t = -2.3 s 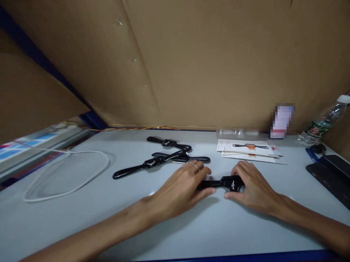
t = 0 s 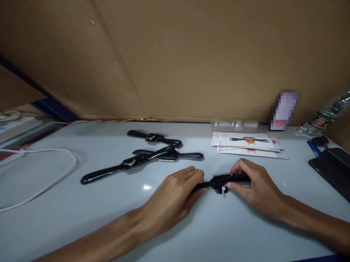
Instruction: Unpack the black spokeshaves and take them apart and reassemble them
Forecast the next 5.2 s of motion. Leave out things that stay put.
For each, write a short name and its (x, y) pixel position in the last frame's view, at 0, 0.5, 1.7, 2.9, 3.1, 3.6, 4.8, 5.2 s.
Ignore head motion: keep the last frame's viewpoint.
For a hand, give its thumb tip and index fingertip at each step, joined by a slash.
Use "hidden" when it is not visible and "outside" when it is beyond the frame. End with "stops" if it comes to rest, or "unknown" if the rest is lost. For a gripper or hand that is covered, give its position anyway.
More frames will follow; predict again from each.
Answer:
left hand: (202, 184)/(199, 192) (201, 185)/(199, 192) (201, 185)/(197, 195) (202, 183)/(199, 191) (202, 184)/(199, 191) (208, 190)/(203, 197) (210, 193)/(205, 197) (208, 190)/(202, 194)
right hand: (230, 181)/(234, 179) (229, 181)/(234, 182) (232, 173)/(235, 182) (234, 169)/(235, 177) (230, 179)/(234, 181) (228, 188)/(231, 194) (228, 190)/(231, 199) (226, 188)/(227, 187)

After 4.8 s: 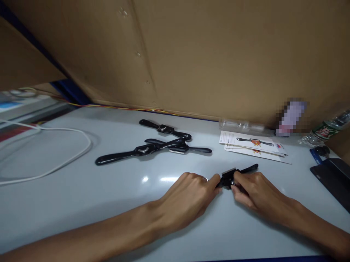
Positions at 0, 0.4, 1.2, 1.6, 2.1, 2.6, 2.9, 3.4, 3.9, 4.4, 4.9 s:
right hand: (234, 186)/(237, 195) (233, 184)/(233, 184) (235, 182)/(232, 188) (230, 197)/(220, 185) (232, 186)/(240, 186) (239, 184)/(232, 191) (242, 181)/(230, 179) (245, 193)/(237, 210) (244, 177)/(236, 171) (231, 186)/(237, 181) (239, 187)/(229, 187)

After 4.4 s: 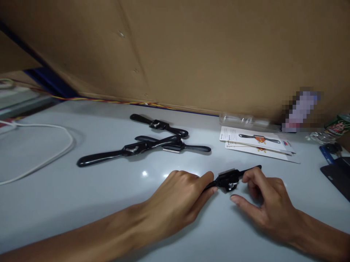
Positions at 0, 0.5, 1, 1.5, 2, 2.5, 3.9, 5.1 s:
black spokeshave: (228, 179) (228, 179) (228, 179) (228, 179) (227, 179) (228, 179) (223, 171) (221, 168)
black blade clamp cap: (230, 183) (229, 183) (229, 183) (229, 183) (229, 183) (229, 183) (229, 195) (231, 193)
left hand: (213, 186)/(204, 194) (212, 186)/(205, 193) (213, 187)/(205, 193) (212, 186)/(205, 193) (212, 187)/(205, 194) (212, 186)/(205, 193) (207, 176)/(198, 183) (204, 172)/(206, 176)
right hand: (233, 192)/(239, 185) (241, 193)/(230, 193) (248, 193)/(235, 206) (246, 188)/(229, 188) (250, 185)/(230, 177) (237, 188)/(228, 176) (233, 199)/(230, 203) (227, 211)/(220, 188)

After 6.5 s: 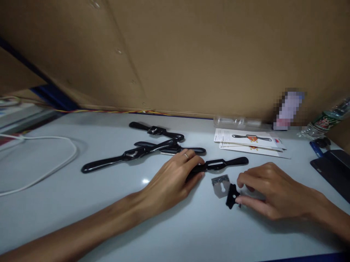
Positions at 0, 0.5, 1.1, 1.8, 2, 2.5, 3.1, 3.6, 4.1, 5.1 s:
black spokeshave: (215, 164) (214, 164) (214, 164) (215, 164) (216, 164) (233, 159) (195, 143) stops
black spokeshave: (170, 148) (170, 148) (170, 148) (170, 148) (172, 149) (169, 145) (184, 158) (192, 170) (207, 181) (212, 171)
black spokeshave: (134, 154) (134, 154) (134, 154) (134, 154) (134, 154) (134, 154) (134, 154) (125, 172) stops
black blade clamp cap: (232, 196) (234, 188) (235, 189) (241, 178) (243, 174) (258, 184) stops
small silver thumbscrew: (240, 205) (240, 189) (254, 193) (254, 193) (254, 193) (254, 193) (254, 193) (254, 193) hidden hidden
left hand: (200, 170)/(204, 167) (200, 164)/(203, 162) (200, 163)/(205, 161) (187, 149)/(195, 148) (179, 154)/(193, 149) (180, 147)/(185, 147) (195, 162)/(199, 168) (180, 168)/(186, 160) (192, 186)/(192, 183) (200, 174)/(192, 179)
right hand: (237, 195)/(241, 194) (242, 183)/(247, 190) (239, 174)/(234, 172) (238, 171)/(231, 168) (238, 164)/(234, 160) (258, 161)/(252, 161) (257, 149)/(250, 153) (251, 155)/(248, 160) (238, 166)/(237, 173) (238, 166)/(236, 172)

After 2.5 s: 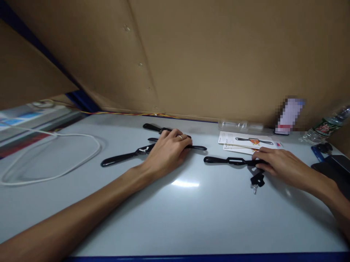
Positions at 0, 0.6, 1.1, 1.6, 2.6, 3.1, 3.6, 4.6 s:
black spokeshave: (236, 161) (200, 144) stops
black spokeshave: (178, 145) (192, 156) (198, 168) (212, 177) (216, 169) (225, 164) (228, 169) (223, 166)
black spokeshave: (145, 151) (145, 151) (141, 166) stops
left hand: (187, 147)/(192, 148) (201, 160)/(205, 166) (188, 166)/(193, 159) (198, 182)/(198, 180) (205, 171)/(198, 176) (216, 175)/(207, 189) (216, 182)/(213, 190) (209, 174)/(206, 179)
right hand: (260, 163)/(254, 162) (258, 151)/(252, 155) (253, 156)/(250, 160) (240, 165)/(239, 172) (240, 165)/(239, 171) (234, 176)/(240, 187) (223, 177)/(234, 191) (245, 151)/(241, 161)

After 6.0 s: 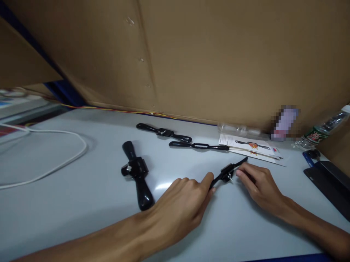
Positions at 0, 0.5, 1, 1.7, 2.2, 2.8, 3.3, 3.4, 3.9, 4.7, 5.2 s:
left hand: (209, 188)/(208, 193) (211, 185)/(208, 191) (213, 183)/(208, 190) stops
right hand: (237, 171)/(239, 180) (239, 179)/(229, 184) (243, 176)/(230, 182) (244, 175)/(231, 184) (246, 171)/(232, 166) (242, 176)/(229, 183) (244, 178)/(236, 192) (242, 174)/(234, 178) (230, 174)/(232, 179) (240, 173)/(228, 170) (234, 177)/(227, 178)

